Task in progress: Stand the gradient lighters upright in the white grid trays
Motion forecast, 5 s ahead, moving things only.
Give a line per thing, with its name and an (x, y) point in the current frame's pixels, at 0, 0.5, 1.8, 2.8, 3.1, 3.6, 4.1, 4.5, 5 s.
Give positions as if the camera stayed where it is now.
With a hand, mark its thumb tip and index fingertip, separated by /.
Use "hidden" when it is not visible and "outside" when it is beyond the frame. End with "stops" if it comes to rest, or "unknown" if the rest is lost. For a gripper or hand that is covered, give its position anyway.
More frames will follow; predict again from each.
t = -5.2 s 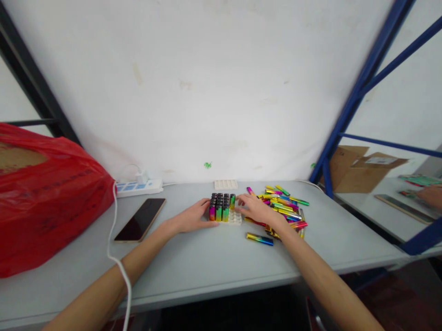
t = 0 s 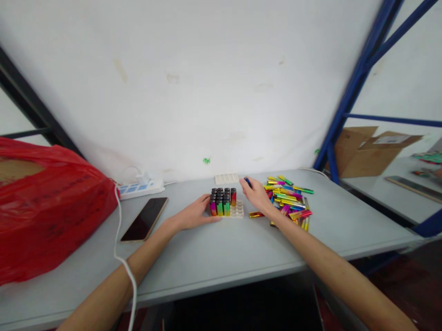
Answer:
blue-gold gradient lighter: (249, 184) (235, 197) (234, 200) stops
green-gold gradient lighter: (285, 180) (285, 180) (283, 179) (269, 169) (256, 177) (252, 183) (246, 186) (251, 189) (238, 199)
right hand: (239, 179)/(244, 189) (229, 194)/(238, 201) (282, 178)/(280, 177) (268, 166)/(269, 165) (257, 168)/(255, 174) (242, 179)/(251, 192) (238, 185)/(245, 194) (242, 187)/(253, 195) (234, 195)/(244, 203)

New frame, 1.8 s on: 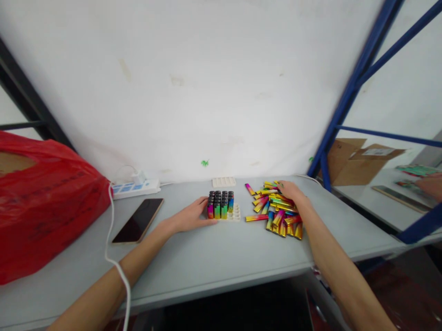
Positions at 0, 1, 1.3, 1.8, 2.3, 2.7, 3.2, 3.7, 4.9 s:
green-gold gradient lighter: (279, 185) (266, 174) (255, 182) (250, 187) (244, 190) (248, 193) (236, 202) (232, 206) (230, 208)
right hand: (278, 184)/(276, 183) (265, 172)/(266, 170) (256, 173)/(253, 178) (240, 183)/(248, 196) (236, 189)/(242, 198) (240, 191)/(250, 199) (232, 198)/(241, 206) (229, 206)/(237, 210) (257, 191)/(254, 192)

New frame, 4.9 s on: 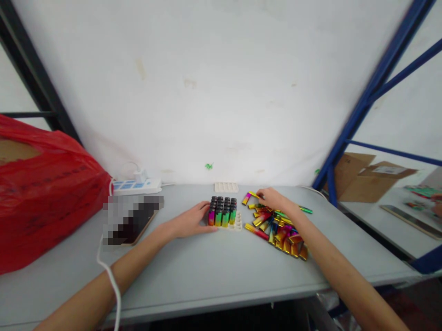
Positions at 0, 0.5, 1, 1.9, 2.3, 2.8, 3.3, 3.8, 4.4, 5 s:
magenta-gold gradient lighter: (258, 195) (262, 185) (254, 196) (243, 206) (238, 213) (235, 217) stops
right hand: (260, 199)/(256, 200) (254, 183)/(252, 186) (250, 186)/(246, 195) (236, 206)/(241, 211) (234, 213)/(240, 217) (229, 219)/(235, 222) (229, 218)/(239, 223) (230, 221)/(240, 225) (242, 204)/(243, 204) (242, 194)/(242, 192)

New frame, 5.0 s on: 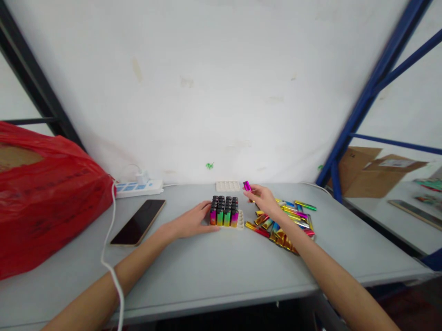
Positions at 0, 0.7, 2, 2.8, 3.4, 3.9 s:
magenta-gold gradient lighter: (249, 189) (258, 194) (244, 204) (245, 201) stops
right hand: (243, 193)/(244, 190) (248, 189)/(254, 202) (239, 206)/(242, 210) (260, 199)/(257, 197) (255, 182)/(255, 190) (247, 191)/(257, 203)

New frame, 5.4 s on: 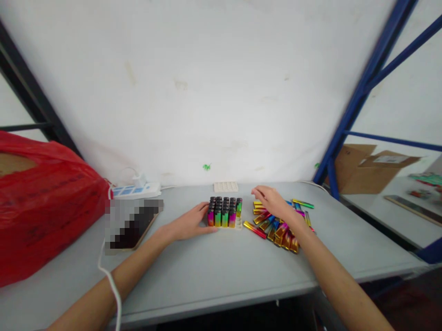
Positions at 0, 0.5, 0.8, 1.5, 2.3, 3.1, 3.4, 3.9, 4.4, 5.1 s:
green-gold gradient lighter: hidden (258, 204) (258, 201) (251, 195) (257, 196) (241, 209) stops
red-gold gradient lighter: (255, 230) (255, 230) (255, 230) (255, 230) (255, 230) (255, 230) (255, 230) (255, 230) (255, 232) (252, 200)
right hand: (254, 193)/(251, 197) (258, 203)/(255, 203) (257, 202)/(256, 203) (247, 186)/(248, 196) (252, 188)/(258, 203) (236, 203)/(239, 205) (236, 208)/(239, 206) (237, 208)/(239, 205) (244, 226)/(252, 224) (246, 197)/(253, 202)

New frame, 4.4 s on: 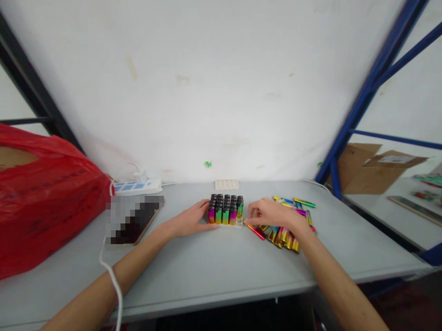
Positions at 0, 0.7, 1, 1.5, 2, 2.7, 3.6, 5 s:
red-gold gradient lighter: (255, 230) (253, 198) (250, 192) (256, 193) (256, 195) (241, 210) stops
right hand: (245, 223)/(252, 222) (246, 195)/(254, 200) (248, 189)/(253, 191) (246, 188)/(251, 200) (246, 191)/(254, 202) (234, 211)/(240, 209) (234, 217)/(238, 211) (249, 190)/(260, 199)

